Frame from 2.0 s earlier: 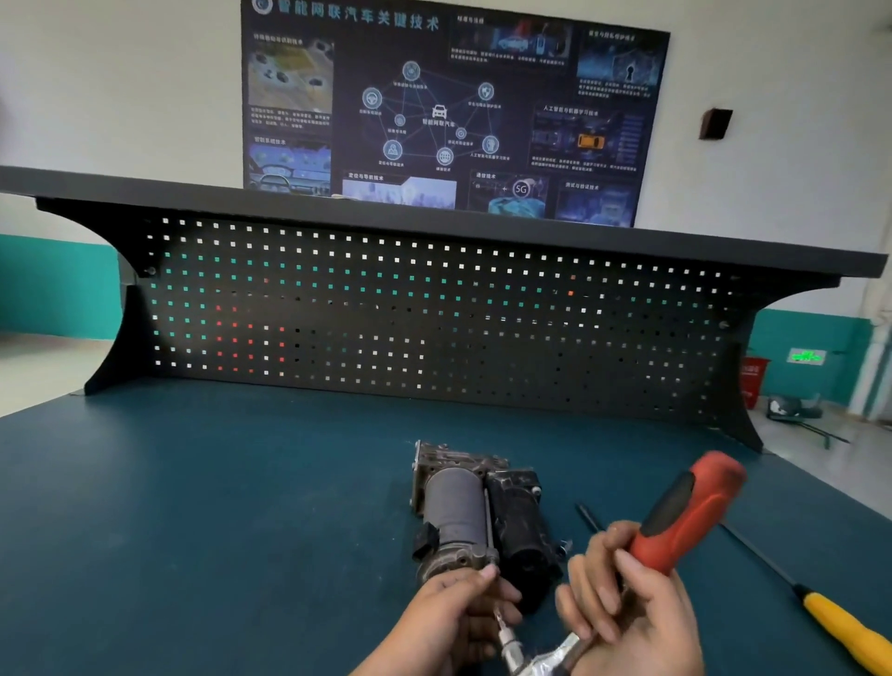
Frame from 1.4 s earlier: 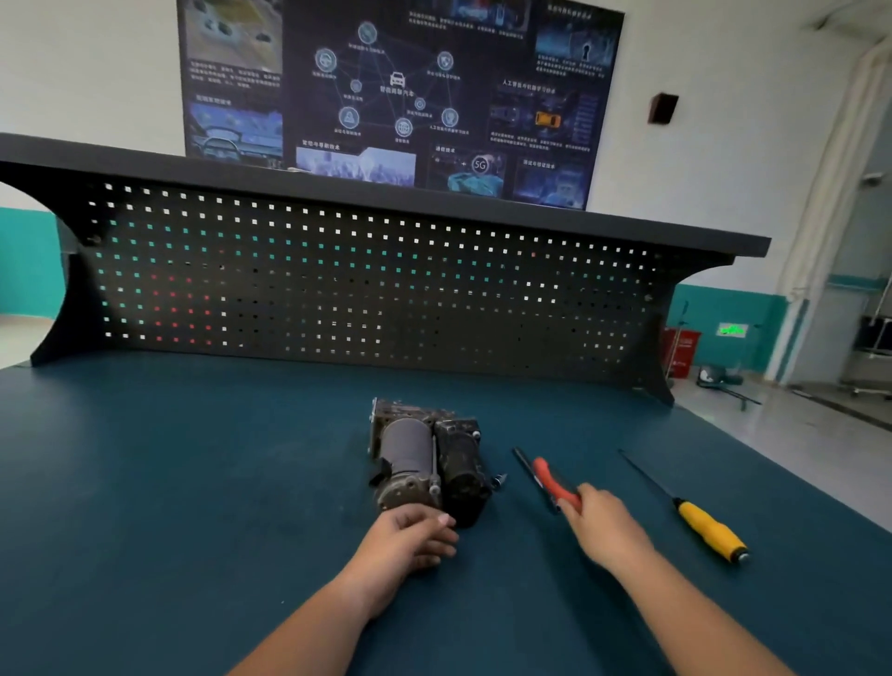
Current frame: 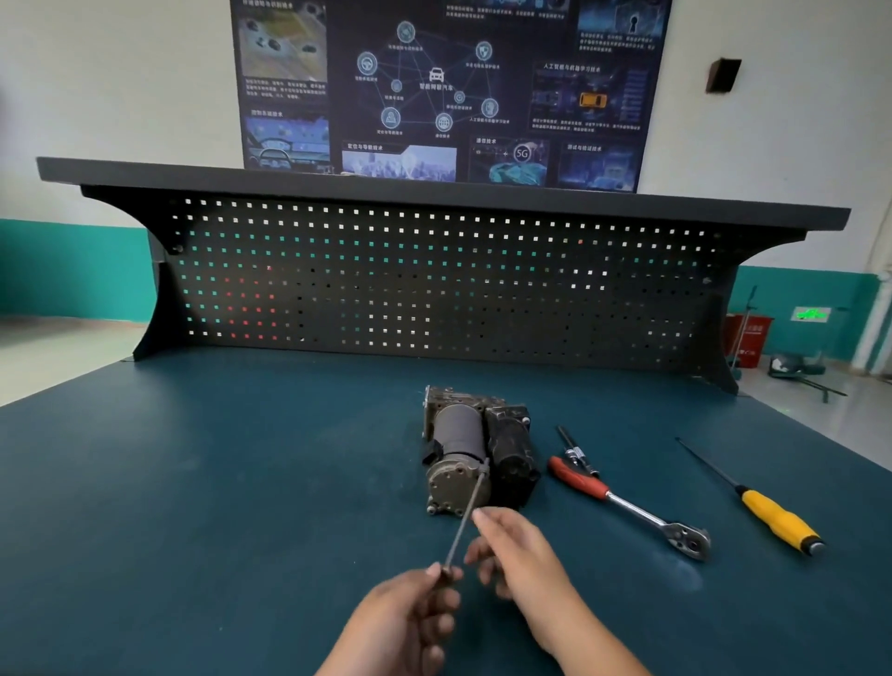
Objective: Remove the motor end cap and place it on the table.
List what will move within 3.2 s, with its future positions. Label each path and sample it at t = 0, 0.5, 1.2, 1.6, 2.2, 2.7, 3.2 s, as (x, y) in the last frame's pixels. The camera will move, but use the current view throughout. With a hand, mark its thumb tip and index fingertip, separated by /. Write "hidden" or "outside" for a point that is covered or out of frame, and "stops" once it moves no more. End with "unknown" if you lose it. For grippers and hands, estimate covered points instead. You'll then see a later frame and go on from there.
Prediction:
long steel bolt: (463, 523) (404, 557) (205, 480) (222, 461) (232, 462) stops
grey and black motor assembly: (474, 450) (474, 450) (469, 449) (469, 449) (466, 450) (427, 465) (429, 441)
right hand: (469, 514)/(462, 528) (371, 598)/(371, 592) (446, 481)/(477, 413) (455, 489)/(472, 423) (486, 442)/(509, 425) (449, 459)/(488, 450) (464, 434)/(459, 439)

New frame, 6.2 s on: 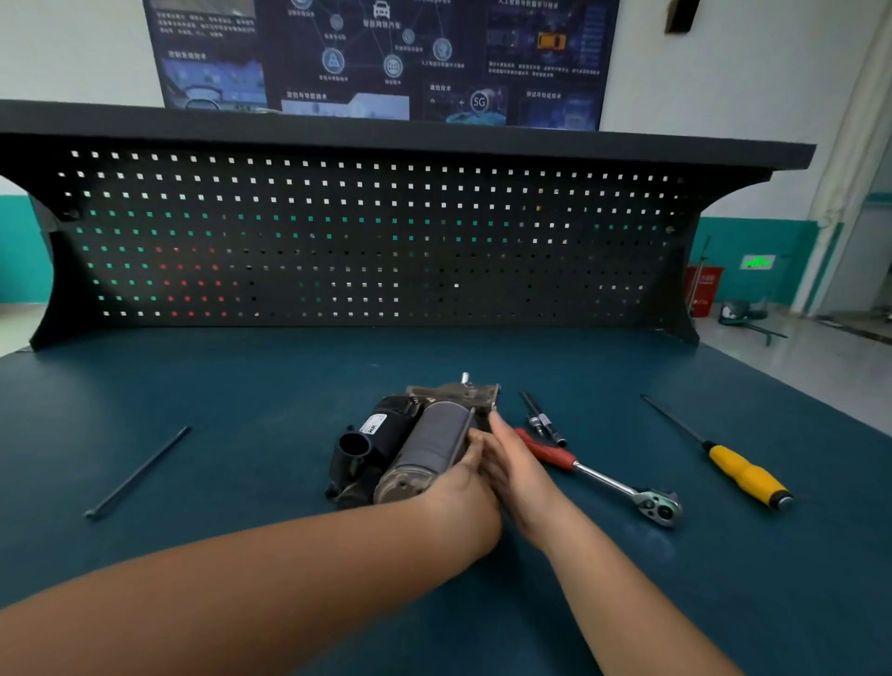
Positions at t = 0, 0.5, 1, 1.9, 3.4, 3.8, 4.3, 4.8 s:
red-handled ratchet wrench: (592, 474) (592, 474) (592, 474) (587, 472) (523, 490) (532, 510) (536, 501) (532, 472)
grey and black motor assembly: (413, 446) (402, 451) (379, 447) (377, 452) (361, 438) (362, 437) (359, 446) (357, 447)
right hand: (483, 424)/(454, 433) (433, 446)/(436, 417) (377, 513)/(402, 410) (578, 479)/(595, 464) (570, 447)/(537, 487) (590, 468)/(544, 499) (594, 456)/(547, 491) (568, 418)/(533, 461)

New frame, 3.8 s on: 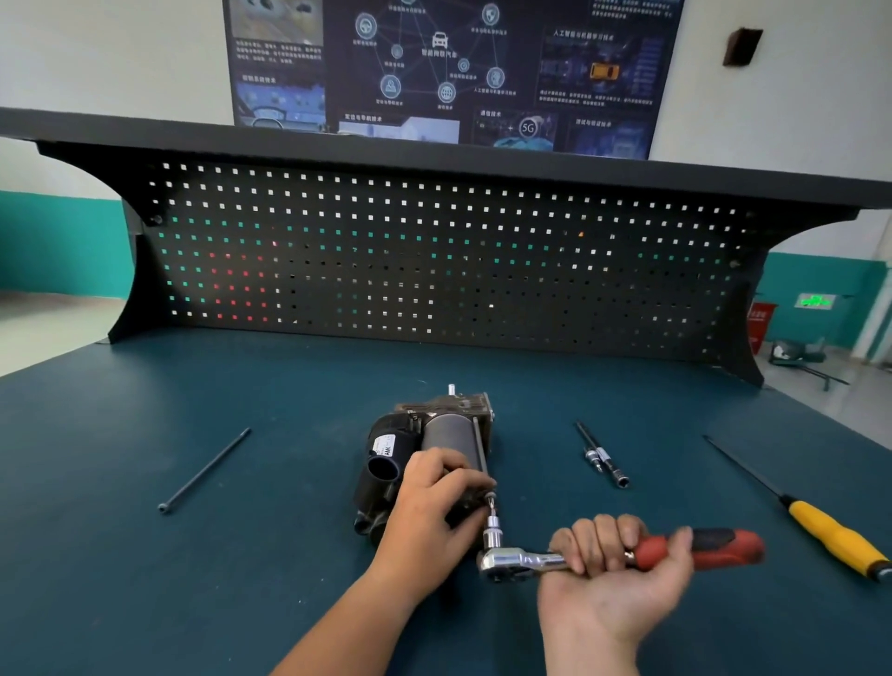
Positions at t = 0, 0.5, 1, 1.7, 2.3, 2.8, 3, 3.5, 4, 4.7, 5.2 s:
red-handled ratchet wrench: (624, 556) (625, 548) (626, 516) (494, 449) (614, 527) (612, 502) (570, 449) (477, 444) (605, 562) (461, 443) (613, 512)
grey and black motor assembly: (428, 457) (428, 466) (429, 468) (424, 473) (428, 473) (428, 473) (428, 473) (426, 473) (425, 471) (419, 476) (426, 472)
left hand: (483, 504)/(490, 483) (480, 514)/(476, 557) (507, 506)/(537, 540) (497, 521)/(520, 536) (501, 508)/(522, 534) (499, 510)/(514, 532) (500, 514)/(517, 520) (499, 532)/(514, 538) (500, 509)/(515, 537) (502, 529)/(508, 539) (498, 506)/(500, 541)
right hand: (683, 516)/(632, 545) (682, 503)/(633, 536) (655, 459)/(620, 502) (441, 396)/(475, 437) (649, 474)/(618, 508) (631, 439)/(608, 476) (549, 386)/(546, 432) (434, 392)/(465, 444) (655, 514)/(621, 548) (410, 396)/(443, 446) (629, 450)/(610, 499)

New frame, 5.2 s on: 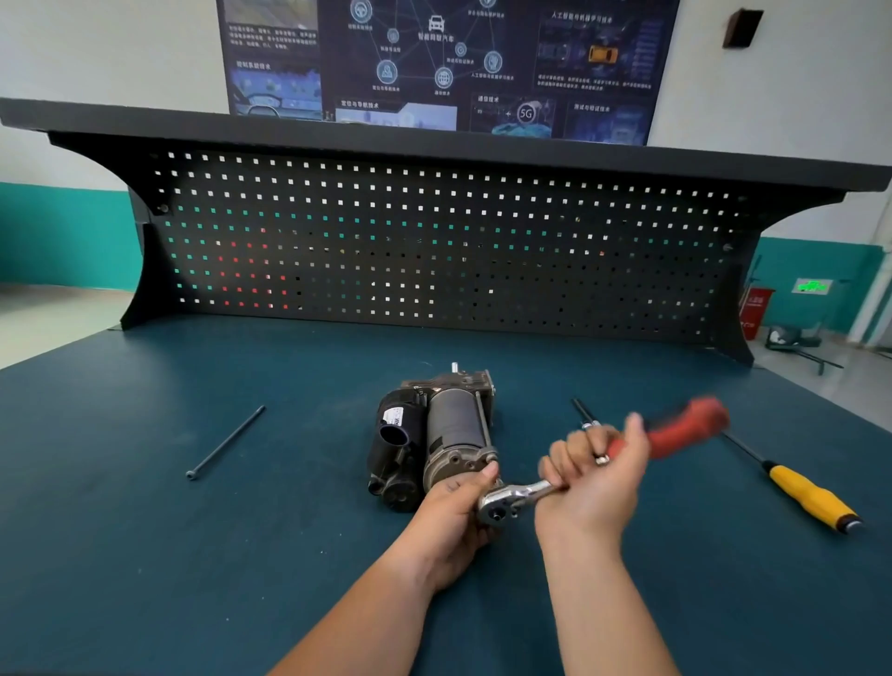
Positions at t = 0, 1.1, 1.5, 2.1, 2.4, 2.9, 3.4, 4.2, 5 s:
red-handled ratchet wrench: (602, 460) (439, 401) (568, 416) (606, 460) (536, 395) (461, 403) (605, 468) (398, 431) (601, 503)
left hand: (500, 465)/(503, 495) (484, 486)/(489, 491) (503, 471)/(494, 506) (504, 476)/(507, 502) (497, 467)/(499, 488) (494, 492)/(506, 494) (503, 472)/(522, 483) (496, 491)/(506, 489) (501, 470)/(518, 483)
right hand: (619, 412)/(601, 453) (397, 379)/(429, 413) (541, 377)/(552, 422) (621, 422)/(609, 446) (505, 355)/(515, 382) (419, 381)/(445, 406) (670, 396)/(646, 426) (325, 403)/(335, 398) (695, 455)/(668, 481)

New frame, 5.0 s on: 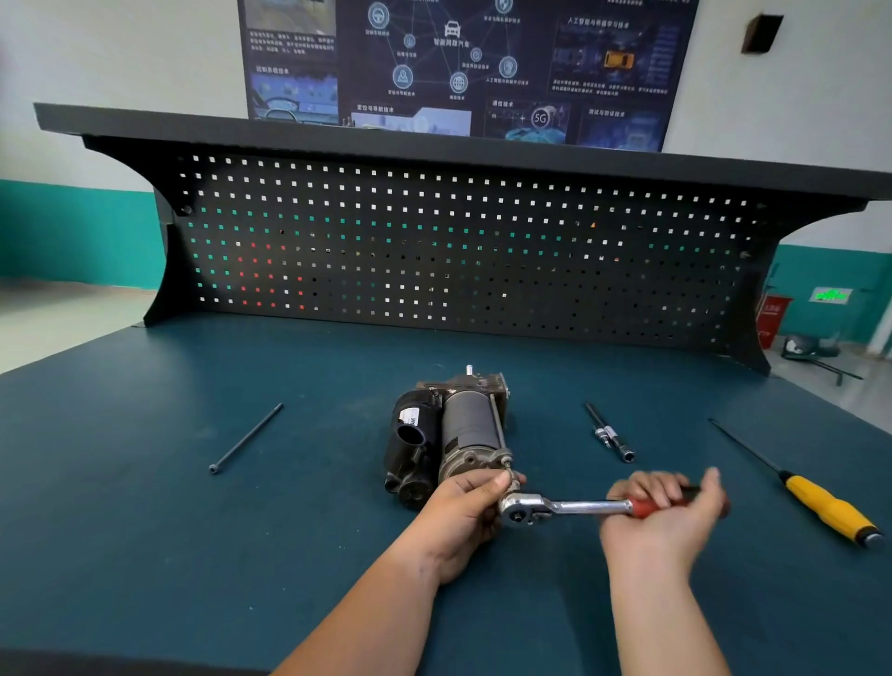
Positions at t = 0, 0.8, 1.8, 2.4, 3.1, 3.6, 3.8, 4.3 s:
red-handled ratchet wrench: (616, 507) (464, 419) (577, 415) (582, 417) (511, 401) (625, 483) (622, 496) (495, 399)
left hand: (517, 472)/(534, 484) (514, 497)/(514, 500) (515, 476)/(529, 494) (514, 473)/(532, 487) (522, 481)/(522, 491) (514, 471)/(527, 490) (510, 471)/(524, 487) (513, 479)/(520, 496)
right hand: (711, 462)/(684, 486) (394, 357)/(422, 384) (583, 319)/(599, 342) (586, 323)/(603, 346) (463, 320)/(491, 352) (689, 419)/(690, 446) (697, 444)/(692, 468) (436, 328)/(465, 348)

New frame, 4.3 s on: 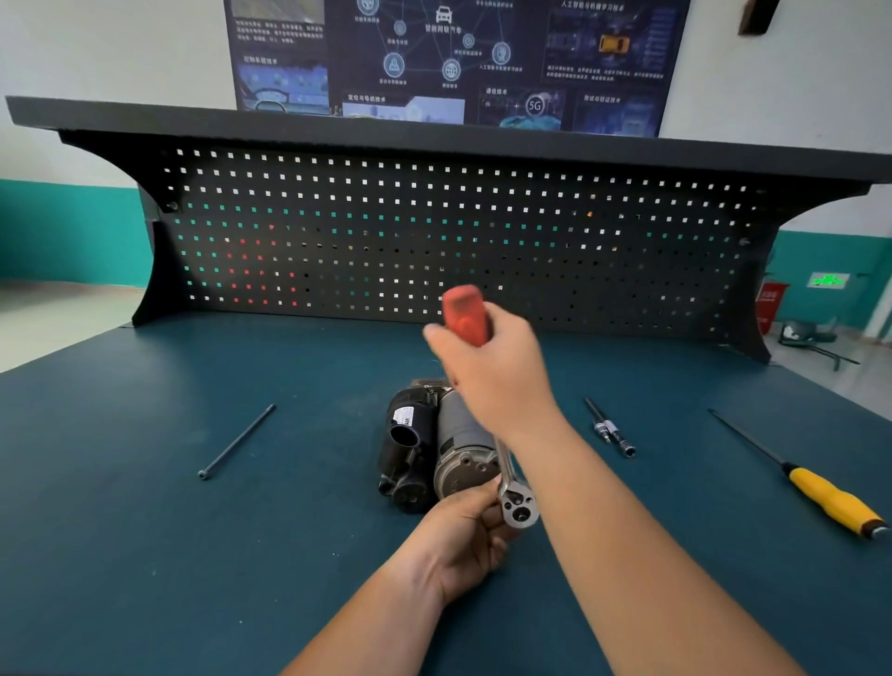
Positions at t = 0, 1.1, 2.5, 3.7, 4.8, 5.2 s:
red-handled ratchet wrench: (491, 401) (536, 398) (483, 407) (496, 404) (498, 409) (618, 452)
right hand: (427, 328)/(458, 348) (500, 305)/(519, 323) (428, 323)/(463, 350) (439, 320)/(471, 347) (443, 322)/(473, 351) (664, 373)/(668, 397)

